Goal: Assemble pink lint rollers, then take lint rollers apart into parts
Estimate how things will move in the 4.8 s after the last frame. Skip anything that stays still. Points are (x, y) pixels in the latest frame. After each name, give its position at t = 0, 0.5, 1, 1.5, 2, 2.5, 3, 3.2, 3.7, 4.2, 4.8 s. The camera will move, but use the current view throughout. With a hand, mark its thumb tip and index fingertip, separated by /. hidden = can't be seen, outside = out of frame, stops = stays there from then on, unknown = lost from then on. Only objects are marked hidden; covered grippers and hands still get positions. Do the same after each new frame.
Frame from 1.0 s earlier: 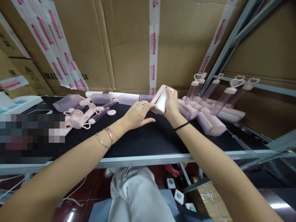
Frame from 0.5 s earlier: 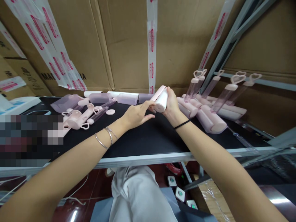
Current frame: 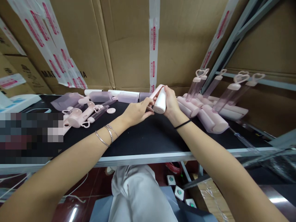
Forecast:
white lint roll in pink frame: (160, 100) (153, 102) (154, 102) (155, 101) (153, 101) (153, 102) (153, 102) (156, 100) (152, 100) (150, 100) (147, 103)
left hand: (153, 114)/(151, 106) (155, 115)/(150, 108) (155, 114)/(150, 108) (155, 114)/(148, 106) (155, 116)/(149, 109) (155, 116)/(148, 110) (153, 116)/(150, 110) (154, 114)/(149, 101) (150, 111)/(145, 96) (148, 110)/(145, 99) (120, 111)/(120, 109)

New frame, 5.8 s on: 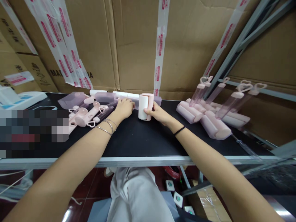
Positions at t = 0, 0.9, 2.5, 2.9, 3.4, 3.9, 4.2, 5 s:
white lint roll in pink frame: (146, 107) (144, 102) (146, 113) (146, 113) (152, 115) (154, 116) (154, 117) (173, 106)
translucent purple roller cover: (135, 104) (145, 117) (145, 117) (145, 117) (151, 121) (154, 122) (154, 122) (172, 111)
clear pink handle with heart loop: (106, 112) hidden (125, 89) (150, 92) (163, 92) (157, 92) (155, 93) (183, 88)
left hand: (133, 107)/(134, 108) (116, 104)/(112, 102) (122, 78)/(122, 81) (142, 90)/(138, 89) (152, 116)/(150, 107) (155, 117)/(152, 109) (155, 118)/(152, 110) (135, 106)/(130, 100)
right hand: (143, 110)/(146, 104) (144, 102)/(147, 100) (149, 112)/(146, 108) (148, 104)/(145, 102) (159, 93)/(156, 92) (154, 97)/(153, 96) (151, 100)/(152, 100) (169, 105)/(176, 98)

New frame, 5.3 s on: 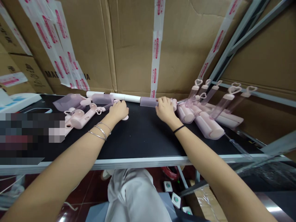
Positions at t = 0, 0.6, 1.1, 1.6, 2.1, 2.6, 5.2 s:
round pink end cap: (126, 117) (126, 117) (126, 117) (126, 117) (126, 119) (138, 115) (138, 115)
white lint roll: (132, 99) (132, 99) (138, 100) (136, 97) (154, 109) (150, 107) (156, 111)
left hand: (127, 108)/(125, 105) (124, 100)/(123, 97) (133, 103)/(133, 96) (132, 104)/(128, 97) (128, 121)/(127, 115) (142, 113)/(138, 119) (133, 110)/(136, 109)
right hand: (157, 106)/(157, 102) (152, 114)/(150, 111) (150, 116)/(148, 113) (147, 112)/(147, 111) (146, 108)/(150, 102) (150, 104)/(157, 95) (153, 107)/(159, 95)

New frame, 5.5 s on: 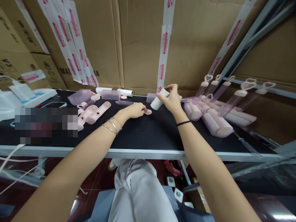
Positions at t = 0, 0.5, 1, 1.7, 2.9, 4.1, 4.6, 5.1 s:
round pink end cap: (148, 112) (151, 118) hidden hidden hidden hidden hidden hidden
round pink end cap: (139, 114) (142, 116) (142, 116) (140, 94) (151, 97) stops
white lint roll: (160, 99) (153, 107) (153, 108) (153, 107) (151, 108) stops
left hand: (143, 112)/(147, 113) (136, 108)/(141, 108) (138, 108)/(141, 108) (145, 92)/(142, 100) (154, 111)/(153, 98) unknown
right hand: (156, 97)/(163, 90) (147, 103)/(152, 95) (146, 106)/(151, 96) (152, 97)/(154, 86) (158, 99)/(150, 99) (152, 100)/(146, 97) (150, 107)/(145, 96) (149, 110)/(146, 96)

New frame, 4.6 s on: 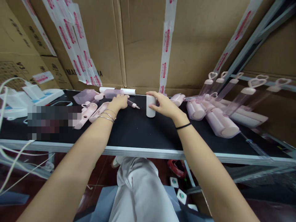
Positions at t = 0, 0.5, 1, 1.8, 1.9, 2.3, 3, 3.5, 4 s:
round pink end cap: (151, 94) (151, 95) (150, 95) (162, 84) (159, 89) (157, 92) (156, 92) (150, 98) (154, 94)
white lint roll: (151, 105) (151, 106) (151, 106) (160, 98) (158, 102) (157, 104) (157, 103) (153, 106) (155, 105)
pink roller frame: (86, 115) (86, 115) (80, 120) (154, 99) (153, 102) (150, 105) (149, 110) (145, 113) (148, 111)
left hand: (124, 103)/(127, 98) (125, 103)/(126, 100) (99, 105)/(96, 106) (150, 86)/(154, 86) (150, 90)/(155, 88) (143, 85)/(147, 85) (146, 85)/(150, 96) (138, 79)/(147, 90) (148, 84)/(152, 85)
right hand: (150, 106)/(145, 94) (150, 108)/(146, 95) (149, 109)/(146, 95) (156, 92)/(156, 91) (152, 98)/(153, 94) (151, 100)/(151, 97) (150, 100)/(151, 96) (146, 108)/(147, 101) (149, 102)/(149, 88)

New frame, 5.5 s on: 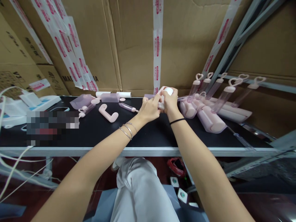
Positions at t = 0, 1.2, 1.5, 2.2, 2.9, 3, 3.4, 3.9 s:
white lint roll: (165, 97) (160, 96) (155, 91) (152, 97) (152, 99) (152, 99) (151, 99) (148, 94)
pink roller frame: (161, 102) (157, 92) (155, 99) (158, 97) (158, 96) (158, 96) (157, 97) (155, 93)
translucent purple roller cover: (110, 97) (110, 97) (110, 97) (110, 97) (114, 97) (115, 98) (118, 102) (139, 95)
left hand: (159, 110)/(161, 101) (157, 106)/(152, 95) (152, 103)/(148, 94) unknown
right hand: (162, 92)/(168, 89) (162, 89)/(171, 87) (155, 90)/(158, 90) (152, 92)/(156, 97) (153, 92)/(158, 97) (152, 92)/(158, 97) (152, 93)/(156, 98) (151, 92)/(151, 93)

